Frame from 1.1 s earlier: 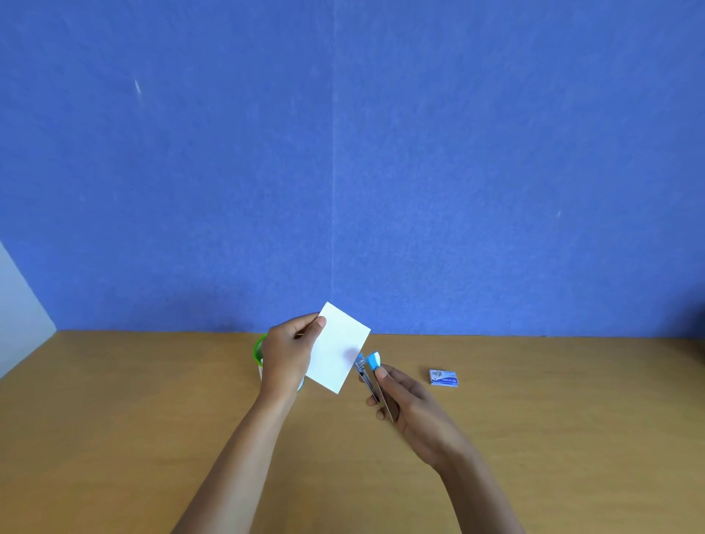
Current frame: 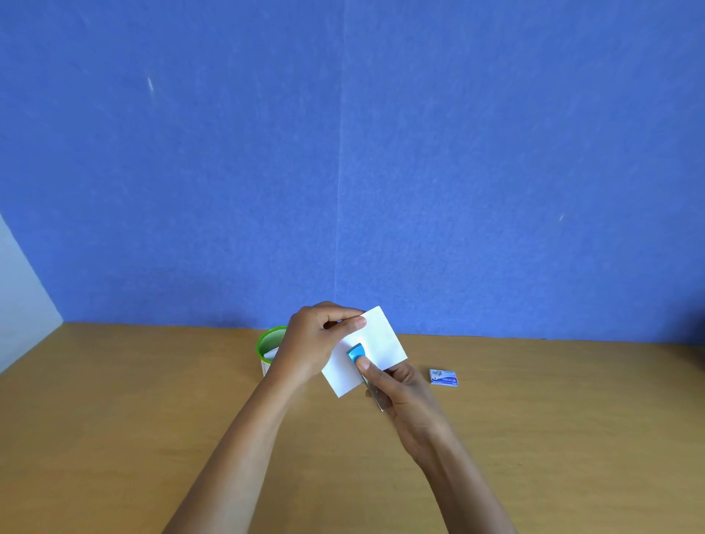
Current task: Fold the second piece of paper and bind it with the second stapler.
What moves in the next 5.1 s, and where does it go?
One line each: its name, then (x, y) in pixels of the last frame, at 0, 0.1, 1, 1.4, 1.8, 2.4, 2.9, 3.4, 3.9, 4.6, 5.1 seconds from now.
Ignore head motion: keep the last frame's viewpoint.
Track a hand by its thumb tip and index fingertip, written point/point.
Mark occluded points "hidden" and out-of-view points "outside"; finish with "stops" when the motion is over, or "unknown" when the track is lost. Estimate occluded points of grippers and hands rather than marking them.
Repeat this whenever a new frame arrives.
folded white paper: (365, 350) (363, 352) (361, 357) (362, 355) (365, 353) (361, 352) (356, 350) (358, 347) (368, 336) (364, 320) (369, 312)
metal stapler with turquoise tip: (369, 377) (370, 376) (369, 378) (369, 377) (372, 382) (381, 369) (394, 354) (425, 351) (435, 349) (433, 343) (428, 342)
left hand: (362, 318)/(369, 316) (363, 318)/(370, 316) (368, 325)/(374, 322) (372, 324)/(370, 335) (374, 342)/(358, 349) (353, 327)/(360, 325) (349, 326)/(353, 323) (342, 344)/(352, 339) (330, 315)/(347, 301) (363, 315)/(360, 305) (367, 313)/(340, 298)
right hand: (355, 361)/(352, 367) (356, 361)/(353, 371) (358, 364)/(360, 375) (357, 361)/(362, 369) (354, 363)/(359, 386) (380, 342)/(355, 347) (375, 345)/(375, 333) (413, 328)/(400, 332) (392, 335)/(412, 344) (388, 325)/(407, 338) (383, 321)/(392, 340)

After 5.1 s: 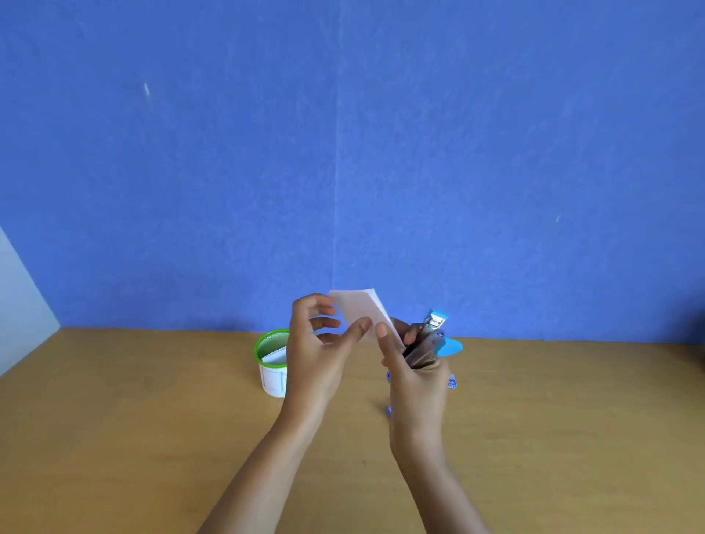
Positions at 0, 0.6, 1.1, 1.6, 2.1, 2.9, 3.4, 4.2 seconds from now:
folded white paper: (366, 315) (362, 309) (353, 312) (352, 314) (352, 314) (329, 307) (269, 322) (279, 337)
metal stapler with turquoise tip: (425, 345) (418, 349) (444, 393) (447, 415) (449, 418) (453, 422) stops
left hand: (364, 316)/(337, 301) (332, 309)/(349, 306) (322, 309)/(335, 302) (319, 311)/(331, 303) (319, 310)/(331, 303) (308, 320)/(310, 314) (248, 328)/(252, 325) (253, 335)/(263, 327)
right hand: (381, 324)/(389, 343) (426, 318)/(396, 336) (438, 391)/(444, 404) (446, 415)/(451, 407) (424, 327)/(407, 330) (379, 338)/(377, 335) (384, 418)/(379, 415) (380, 433)/(375, 420)

